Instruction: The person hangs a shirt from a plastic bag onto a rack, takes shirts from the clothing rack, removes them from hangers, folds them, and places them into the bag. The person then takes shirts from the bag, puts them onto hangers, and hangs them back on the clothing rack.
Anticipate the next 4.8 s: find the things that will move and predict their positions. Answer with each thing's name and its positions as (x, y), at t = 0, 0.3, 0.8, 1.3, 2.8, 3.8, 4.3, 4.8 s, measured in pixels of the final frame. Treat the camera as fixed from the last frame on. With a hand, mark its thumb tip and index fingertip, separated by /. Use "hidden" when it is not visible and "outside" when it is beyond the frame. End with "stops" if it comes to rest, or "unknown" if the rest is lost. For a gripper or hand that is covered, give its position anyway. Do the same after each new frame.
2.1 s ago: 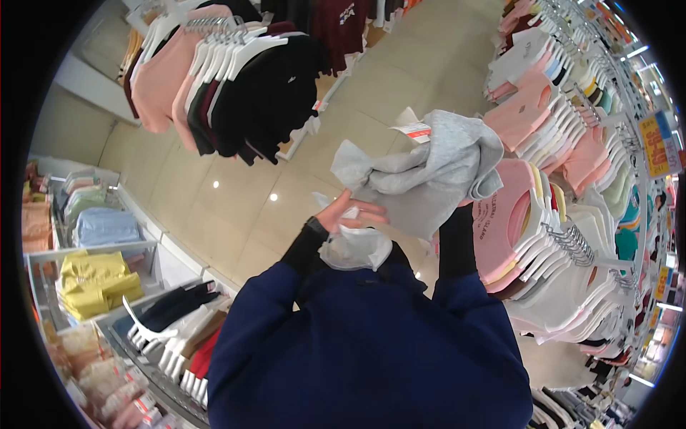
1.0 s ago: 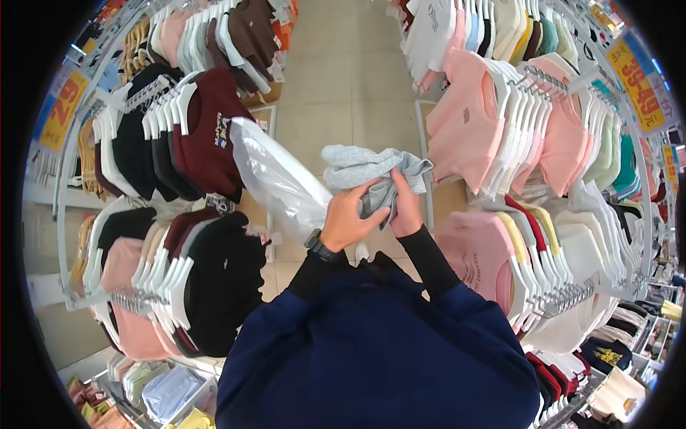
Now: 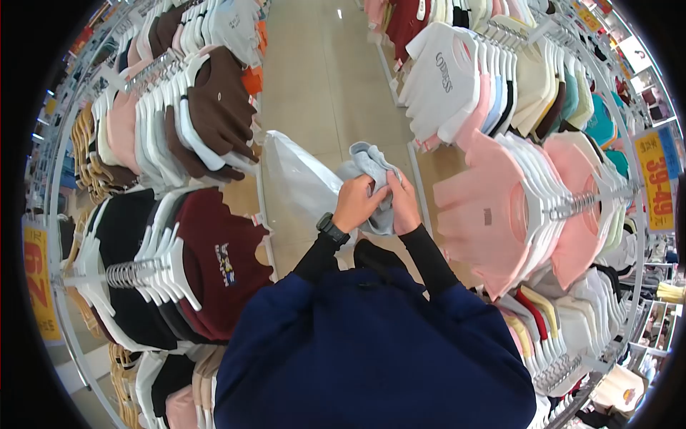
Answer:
light grey T-shirt: (372, 184) (363, 120) (364, 63) (359, 28) outside outside outside outside
translucent plastic bag: (300, 182) (307, 150) (288, 85) (295, 32) outside outside outside outside
white plastic hanger: (421, 6) (421, 6) (421, 6) (421, 6) (421, 6) outside (380, 5) outside
left hand: (386, 188)/(377, 183) (314, 106)/(310, 106) (293, 61)/(301, 56) (339, 41)/(337, 38) outside outside outside outside
right hand: (389, 172)/(379, 168) (419, 101)/(412, 104) (416, 53)/(413, 51) (364, 9)/(365, 6) (381, 12)/(385, 18) outside outside outside

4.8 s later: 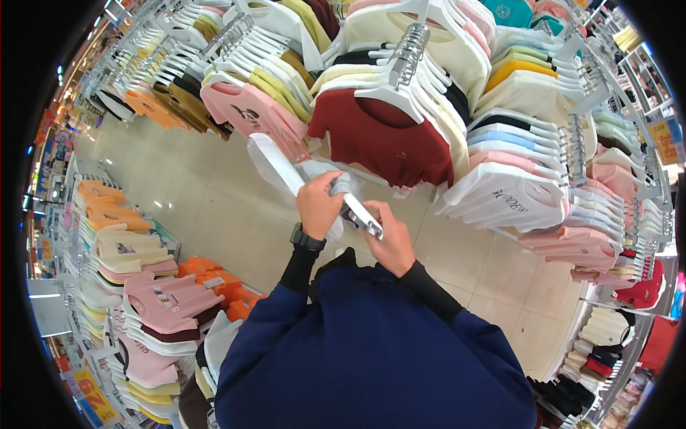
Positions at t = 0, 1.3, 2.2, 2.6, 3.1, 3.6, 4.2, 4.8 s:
light grey T-shirt: (341, 193) (355, 197) (345, 200) (356, 198) (371, 199) (385, 201) (381, 170) (375, 155)
translucent plastic bag: (284, 174) (309, 231) (308, 238) (309, 234) (332, 233) (343, 229) (324, 191) (330, 174)
white plastic hanger: (359, 211) (357, 176) (341, 175) (343, 173) (377, 178) (390, 173) (389, 113) (383, 111)
left hand: (341, 191)/(340, 173) (338, 185)/(336, 169) (314, 185)/(311, 171) (310, 183)/(306, 171) (352, 185)/(350, 170) (363, 176)/(362, 162) (336, 128)/(331, 115) (344, 116)/(345, 104)
right hand: (367, 229)/(369, 205) (382, 186)/(398, 176) (414, 194)/(416, 189) (428, 184)/(429, 178) (408, 190)/(407, 180) (416, 190)/(420, 177) (422, 135)/(427, 124) (404, 134)/(414, 124)

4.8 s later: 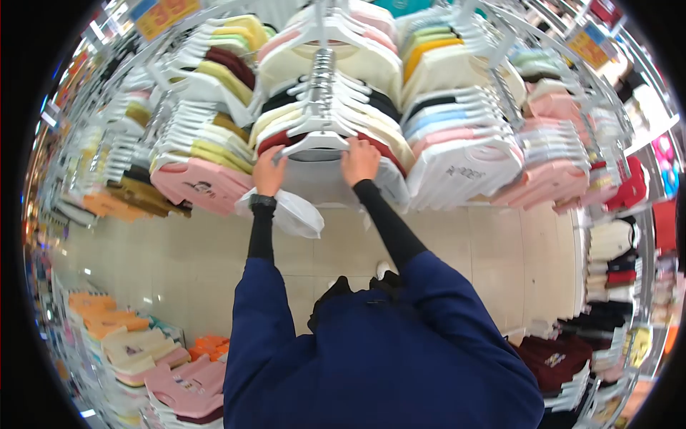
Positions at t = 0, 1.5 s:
light grey T-shirt: (325, 182) (383, 170)
translucent plastic bag: (292, 214) (458, 212)
white plastic hanger: (317, 140) (376, 144)
left hand: (285, 157)/(282, 146) (429, 198)/(431, 200)
right hand: (343, 153)/(349, 141) (508, 146)/(509, 138)

